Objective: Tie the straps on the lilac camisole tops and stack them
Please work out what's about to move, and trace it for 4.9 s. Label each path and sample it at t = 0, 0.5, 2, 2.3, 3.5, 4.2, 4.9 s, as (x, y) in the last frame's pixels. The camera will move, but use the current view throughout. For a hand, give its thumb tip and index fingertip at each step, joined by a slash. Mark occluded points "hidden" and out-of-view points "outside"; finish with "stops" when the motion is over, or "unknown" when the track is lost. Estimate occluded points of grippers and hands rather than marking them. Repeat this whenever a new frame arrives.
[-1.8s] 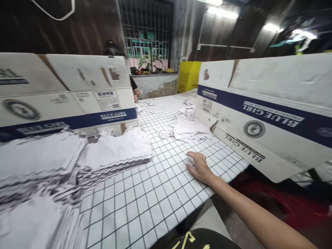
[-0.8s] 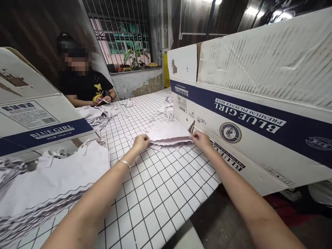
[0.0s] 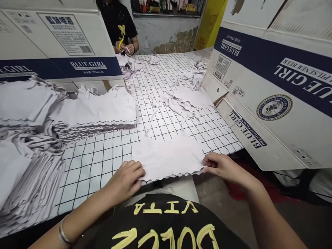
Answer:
lilac camisole top: (169, 156) (159, 157) (155, 166) (155, 162) (158, 160) (156, 160) (159, 157)
left hand: (140, 176)/(143, 179) (162, 188)/(170, 164) (147, 123)/(153, 126) (151, 129)/(151, 136) (156, 147)/(154, 150) (155, 147)/(154, 150) (151, 175)/(155, 160)
right hand: (205, 166)/(207, 167) (142, 132)/(144, 130) (156, 163)/(154, 165) (164, 148)/(163, 150) (157, 144)/(157, 144) (157, 145)/(157, 144) (150, 136)/(150, 132)

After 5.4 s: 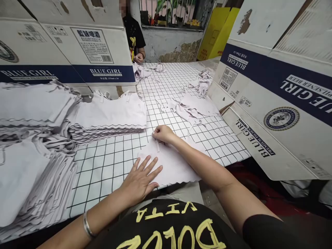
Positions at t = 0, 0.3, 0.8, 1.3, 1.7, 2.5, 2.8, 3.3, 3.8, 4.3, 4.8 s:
lilac camisole top: (172, 163) (171, 163) (170, 167) (169, 164) (172, 162) (175, 162) (178, 167) (176, 164) (177, 162) (176, 165) (174, 166)
left hand: (157, 184)/(164, 167) (157, 183)/(163, 167) (172, 137)/(171, 141) (196, 125)/(194, 126) (196, 116)/(198, 115) (194, 138)/(188, 138) (195, 128)/(202, 136) (195, 125)/(196, 128) (182, 152)/(180, 151) (187, 151)/(185, 153) (187, 150)/(184, 154)
right hand: (152, 136)/(156, 135) (150, 121)/(151, 120) (179, 148)/(183, 149) (178, 162)/(181, 163) (192, 132)/(195, 130) (207, 101)/(206, 99) (208, 145)/(204, 141) (207, 158)/(202, 160) (197, 135)/(194, 134) (188, 145)/(189, 147) (185, 147)/(184, 148)

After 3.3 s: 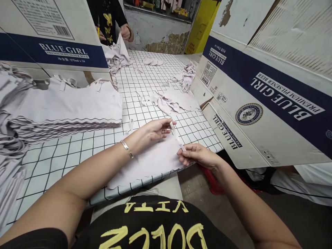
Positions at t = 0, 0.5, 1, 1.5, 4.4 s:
lilac camisole top: (153, 159) (155, 157) (153, 160) (152, 161) (97, 98)
lilac camisole top: (179, 99) (179, 99) (179, 99) (179, 99) (175, 108)
left hand: (173, 119)/(174, 122) (161, 147)/(158, 146) (165, 145)/(163, 148) (166, 145)/(162, 148) unknown
right hand: (182, 153)/(178, 154) (174, 129)/(173, 128) (167, 140)/(167, 142) (163, 141)/(162, 142) (169, 100)/(168, 99)

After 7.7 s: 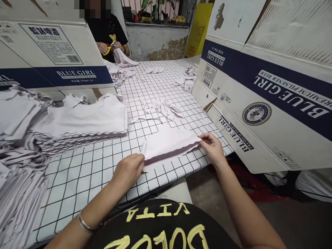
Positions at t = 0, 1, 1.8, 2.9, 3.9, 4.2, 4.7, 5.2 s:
lilac camisole top: (170, 144) (172, 112) (169, 137) (173, 124) (171, 154) (171, 153) (174, 156) (166, 160)
left hand: (141, 160)/(143, 163) (144, 123)/(139, 128) (145, 152)/(145, 150) (135, 140)/(138, 138) (153, 123)/(152, 123) (157, 113)/(155, 114) (152, 135)/(148, 130) (148, 144)/(157, 155)
right hand: (198, 139)/(200, 138) (206, 117)/(204, 114) (216, 162)/(214, 154) (209, 128)/(208, 125) unknown

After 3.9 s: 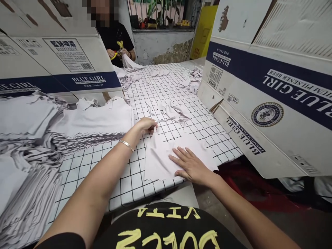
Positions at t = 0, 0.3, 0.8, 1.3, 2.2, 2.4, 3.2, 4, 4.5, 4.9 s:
lilac camisole top: (176, 156) (177, 154) (179, 157) (172, 161) (178, 157) (177, 161) (168, 164) (172, 163) (169, 166) (170, 166)
left hand: (159, 125)/(158, 125) (162, 115)/(161, 116) (158, 137)/(154, 131) (154, 145)/(162, 156) (155, 148)/(159, 150) (155, 148)/(159, 149) (147, 145)/(152, 148) (161, 154)/(159, 151) (162, 156)/(160, 158) (163, 157)/(159, 158)

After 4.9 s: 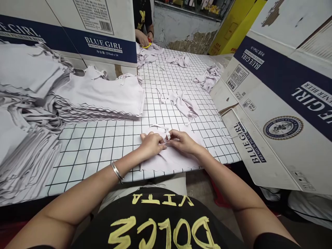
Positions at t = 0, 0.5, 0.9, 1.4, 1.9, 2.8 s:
lilac camisole top: (174, 156) (174, 156) (173, 155) (168, 153) (163, 153) (158, 154)
left hand: (167, 146)/(163, 147) (167, 147)/(162, 148) (159, 150)/(158, 142) (140, 178)/(147, 168) (137, 179)/(145, 169) (185, 125)/(183, 125)
right hand: (168, 143)/(167, 141) (167, 143)/(166, 141) (163, 140)/(165, 135) (150, 111)/(150, 114) (146, 111)/(147, 112) (171, 164)/(171, 146)

